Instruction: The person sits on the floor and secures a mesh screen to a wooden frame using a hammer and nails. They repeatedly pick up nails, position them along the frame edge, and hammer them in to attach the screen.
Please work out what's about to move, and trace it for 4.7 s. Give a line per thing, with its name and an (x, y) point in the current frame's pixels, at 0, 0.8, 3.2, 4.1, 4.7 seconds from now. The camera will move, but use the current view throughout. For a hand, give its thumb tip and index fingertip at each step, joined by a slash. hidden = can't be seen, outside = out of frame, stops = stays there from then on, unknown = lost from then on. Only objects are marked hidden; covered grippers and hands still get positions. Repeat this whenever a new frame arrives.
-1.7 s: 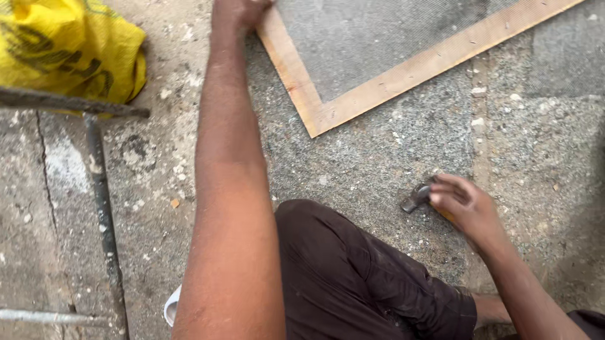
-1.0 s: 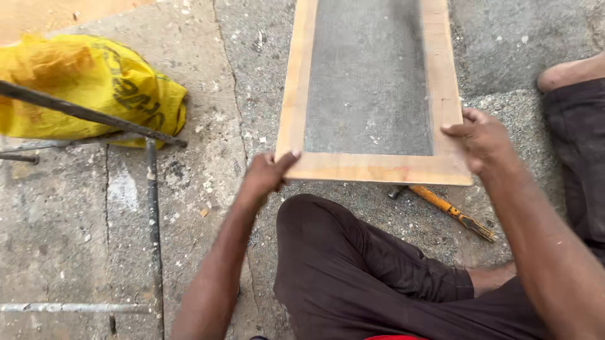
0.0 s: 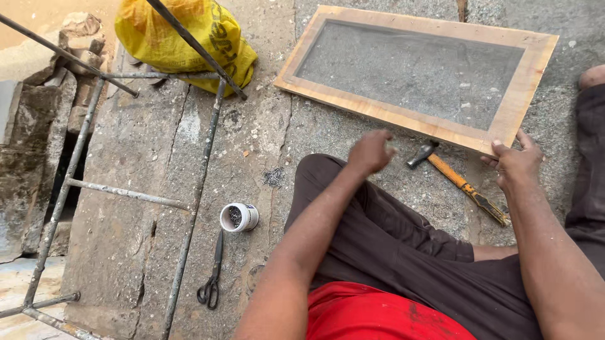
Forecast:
wooden frame with mesh screen: (411, 76) (398, 3) (339, 24) stops
left hand: (395, 150)/(390, 139) (370, 70)/(371, 67) (262, 139)/(260, 141) (332, 66)/(331, 63) (330, 66)/(330, 67)
right hand: (491, 140)/(507, 123) (448, 83)/(459, 44) (428, 128)/(436, 107) (347, 62)/(352, 78) (336, 74)/(333, 77)

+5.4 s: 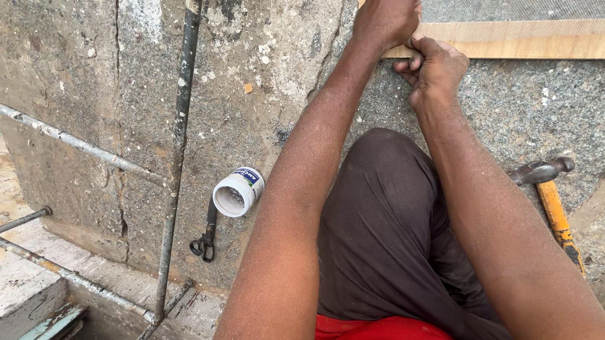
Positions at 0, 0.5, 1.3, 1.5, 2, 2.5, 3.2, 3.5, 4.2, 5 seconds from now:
hammer with orange handle: (553, 208) (553, 208) (552, 202) (566, 200) (460, 60) (454, 84) (446, 89) (453, 90) (457, 77) (453, 83)
small metal nail: (408, 30) (407, 33) (403, 18) (402, 23) (399, 20) (399, 41) (392, 44) (397, 45) (398, 40) hidden
left hand: (408, 13)/(407, 18) (409, 32)/(407, 31) (412, 54)/(406, 22) (410, 55)/(405, 24) (409, 58)/(402, 24) (408, 58)/(404, 28) (406, 61)/(401, 33) (405, 63)/(398, 36) (383, 59)/(384, 45) (381, 72)/(385, 61)
right hand: (419, 43)/(411, 42) (419, 41)/(413, 42) (539, 224)/(574, 206) (552, 209)/(566, 181) (452, 90)/(456, 30) (451, 104)/(458, 49) (445, 106)/(455, 57) (451, 104)/(460, 55) (456, 98)/(469, 45) (458, 126)/(458, 83)

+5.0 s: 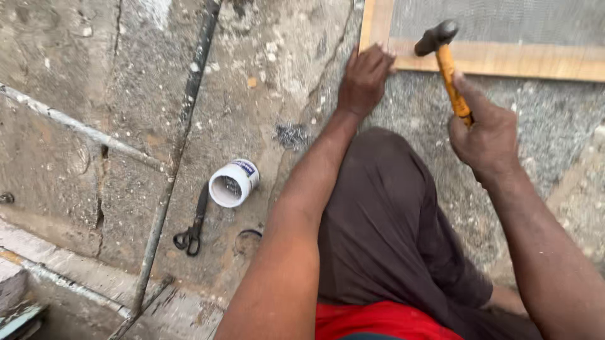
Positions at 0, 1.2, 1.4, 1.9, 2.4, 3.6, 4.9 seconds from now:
hammer with orange handle: (457, 96) (488, 232) (492, 236) (470, 182) stops
small metal nail: hidden hidden hidden (365, 86) (441, 7) (447, 29) (445, 42)
left hand: (386, 86)/(391, 77) (288, 123)/(292, 126) (283, 123)/(289, 125) (360, 91)/(362, 81) (448, 12)/(447, 0) (450, 28)/(452, 28) (447, 41)/(449, 37)
right hand: (458, 135)/(459, 97) (479, 250)/(492, 226) (482, 251)/(498, 226) (492, 218)/(509, 194) (510, 61)/(509, 57) (458, 41)/(453, 47) (456, 45)/(453, 51)

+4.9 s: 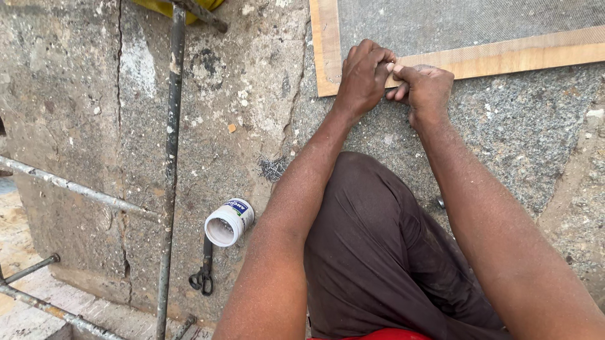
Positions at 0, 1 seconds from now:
hammer with orange handle: (441, 202) (491, 155)
left hand: (391, 65)/(393, 60) (395, 91)/(389, 64)
right hand: (399, 68)/(398, 74) (479, 178)/(500, 116)

